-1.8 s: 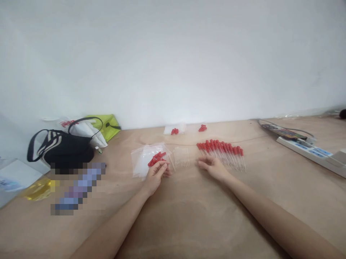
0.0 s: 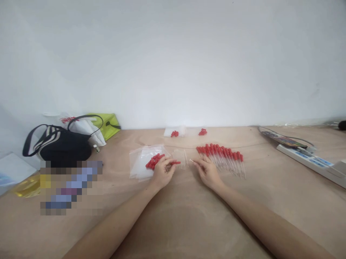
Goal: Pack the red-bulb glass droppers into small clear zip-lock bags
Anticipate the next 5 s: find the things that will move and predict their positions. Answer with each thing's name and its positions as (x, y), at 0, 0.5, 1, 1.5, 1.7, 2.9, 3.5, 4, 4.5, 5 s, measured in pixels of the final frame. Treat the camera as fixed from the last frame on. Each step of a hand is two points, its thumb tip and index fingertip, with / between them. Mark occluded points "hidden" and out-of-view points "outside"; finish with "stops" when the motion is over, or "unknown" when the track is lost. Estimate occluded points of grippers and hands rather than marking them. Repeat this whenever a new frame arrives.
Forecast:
red rubber bulb: (176, 163) (178, 166) (179, 167) (179, 168) (179, 168) (179, 167) (181, 172) (182, 173) (179, 171) (179, 171)
clear glass dropper tube: (195, 163) (190, 165) (190, 169) (190, 169) (190, 169) (190, 167) (191, 171) (192, 173) (189, 171) (189, 172)
left hand: (176, 165)/(179, 161) (181, 168)/(183, 165) (181, 168)/(184, 166) (181, 170)/(184, 168) (181, 170)/(183, 168) (182, 169)/(183, 168) (182, 173)/(185, 175) (185, 174)/(186, 176) (181, 172)/(183, 173) (181, 172)/(183, 173)
right hand: (196, 164)/(191, 161) (193, 168)/(188, 167) (193, 171)/(186, 169) (192, 172)/(186, 170) (192, 173)/(186, 170) (193, 171)/(186, 167) (193, 173)/(185, 172) (191, 174)/(184, 173) (192, 172)/(188, 172) (189, 173)/(186, 175)

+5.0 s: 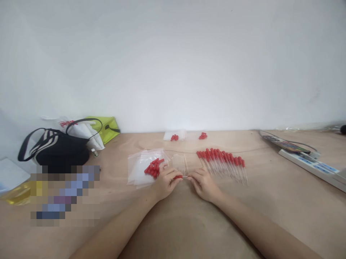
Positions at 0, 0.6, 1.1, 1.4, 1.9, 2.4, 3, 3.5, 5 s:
red rubber bulb: (178, 177) (198, 153) (194, 153) stops
clear glass dropper tube: (189, 178) (202, 163) hidden hidden hidden (200, 163) (200, 163) (200, 163) hidden
red rubber bulb: hidden hidden hidden (161, 168) (165, 168) (180, 173) (180, 174) (182, 182) (195, 152)
clear glass dropper tube: hidden hidden hidden (185, 163) (191, 159) (192, 173) (191, 175) (191, 182) (199, 160)
left hand: (181, 178)/(182, 179) (175, 175)/(171, 166) (161, 169)/(162, 165) (164, 170)/(161, 171) (164, 169)/(164, 171) (179, 176)/(184, 172) (181, 176)/(183, 176) (182, 181)/(185, 185) (162, 168)/(163, 168)
right hand: (189, 179)/(186, 181) (202, 160)/(201, 159) (192, 161)/(192, 161) (188, 163)/(188, 160) (193, 163)/(191, 159) (200, 177)/(195, 178) (196, 180)/(190, 178) (196, 182)/(189, 181) (200, 157)/(201, 158)

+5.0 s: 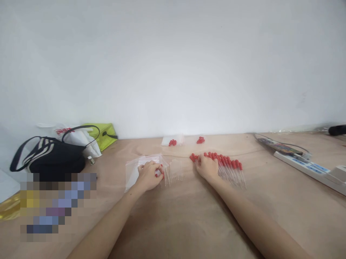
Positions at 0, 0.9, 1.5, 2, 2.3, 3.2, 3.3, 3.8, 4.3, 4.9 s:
red rubber bulb: (160, 170) (172, 167) (180, 180) (180, 182) (181, 189) (180, 189) (178, 186) (177, 187) (179, 182) (197, 157)
clear glass dropper tube: hidden (180, 170) (193, 180) (190, 183) (190, 188) (190, 188) (189, 187) (189, 186) (188, 185) (201, 166)
left hand: (161, 174)/(162, 174) (169, 170)/(171, 169) (182, 182)/(182, 182) (182, 182)/(184, 183) (185, 188)/(185, 190) (185, 189)/(184, 192) (183, 187)/(183, 188) (182, 188)/(182, 190) (181, 184)/(183, 182) (165, 181)/(163, 177)
right hand: (198, 161)/(200, 163) (182, 169)/(183, 168) (197, 183)/(191, 180) (192, 188)/(186, 185) (193, 188)/(186, 187) (189, 189)/(186, 193) (189, 187)/(184, 189) (192, 186)/(189, 188) (190, 187)/(188, 188) (197, 162)/(199, 164)

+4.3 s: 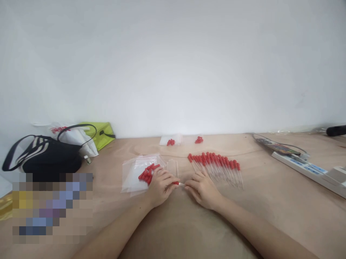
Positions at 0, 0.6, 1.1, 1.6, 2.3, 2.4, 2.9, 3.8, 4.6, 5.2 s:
red rubber bulb: (176, 183) (195, 157) hidden hidden hidden hidden hidden hidden hidden hidden
clear glass dropper tube: (185, 186) (199, 166) hidden hidden hidden hidden hidden hidden hidden hidden
red rubber bulb: hidden hidden (152, 176) (155, 173) (175, 185) (176, 182) (177, 181) (179, 188) (177, 189) (196, 160)
clear glass dropper tube: hidden hidden (175, 170) (176, 169) (195, 176) (192, 179) (188, 183) (189, 187) (188, 189) (201, 167)
left hand: (178, 185)/(180, 183) (162, 182)/(161, 177) (154, 176)/(149, 180) (156, 174)/(153, 178) (177, 184)/(178, 185) (177, 183)/(178, 184) (178, 182)/(181, 184) (180, 187)/(181, 191) (181, 189)/(181, 192) (154, 167)/(153, 166)
right hand: (187, 188)/(185, 189) (195, 162)/(197, 164) (178, 167)/(180, 163) (181, 167)/(179, 166) (202, 180)/(193, 175) (197, 183)/(189, 178) (193, 187)/(186, 185) (195, 187)/(184, 186) (187, 187)/(185, 192) (197, 163)/(195, 162)

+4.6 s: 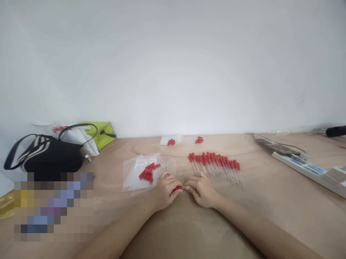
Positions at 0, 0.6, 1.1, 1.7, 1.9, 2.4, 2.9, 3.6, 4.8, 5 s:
red rubber bulb: (178, 188) (196, 160) (198, 158) hidden hidden hidden hidden hidden hidden hidden
clear glass dropper tube: (188, 189) (202, 167) (202, 167) hidden hidden hidden hidden hidden hidden hidden
red rubber bulb: hidden (150, 167) (152, 166) (155, 160) (164, 164) (176, 179) (178, 180) (180, 187) (199, 150) (204, 155)
clear glass dropper tube: hidden hidden hidden (174, 168) (175, 168) (196, 175) (188, 181) (189, 186) (205, 159) (207, 164)
left hand: (181, 189)/(182, 191) (154, 166)/(154, 165) (156, 165)/(156, 164) (157, 161)/(158, 160) (165, 166)/(167, 162) (178, 181)/(180, 181) (180, 182)/(182, 181) (182, 187)/(183, 191) (151, 162)/(151, 163) unknown
right hand: (188, 186)/(186, 191) (198, 163)/(196, 161) (197, 160)/(200, 162) (176, 168)/(178, 163) (178, 166)/(177, 164) (201, 180)/(193, 174) (193, 184)/(185, 177) (192, 186)/(183, 184) (206, 161)/(204, 158) (207, 162)/(205, 159)

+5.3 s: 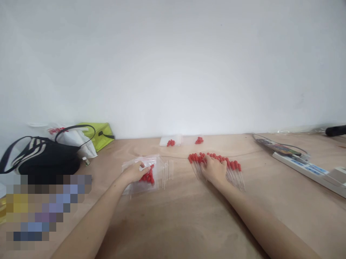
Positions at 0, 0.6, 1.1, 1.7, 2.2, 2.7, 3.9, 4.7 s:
red rubber bulb: hidden (158, 170) (159, 162) (177, 184) (178, 184) (179, 191) (177, 182) hidden
clear glass dropper tube: hidden (174, 170) (181, 169) (191, 180) (189, 184) (188, 191) (187, 187) hidden
clear zip-lock bag: (143, 176) (147, 176) (150, 179) (146, 176) stops
left hand: (150, 169)/(145, 169) (163, 174)/(161, 170) (166, 162)/(161, 170) (177, 184)/(180, 180) (177, 186)/(181, 186) (179, 191)/(181, 194) (171, 181)/(176, 175) (162, 168)/(159, 166)
right hand: (205, 163)/(205, 162) (175, 168)/(177, 167) (184, 172)/(183, 170) (197, 184)/(193, 184) (195, 188)/(190, 188) (193, 191)/(186, 192) (188, 186)/(188, 190) (180, 165)/(181, 165)

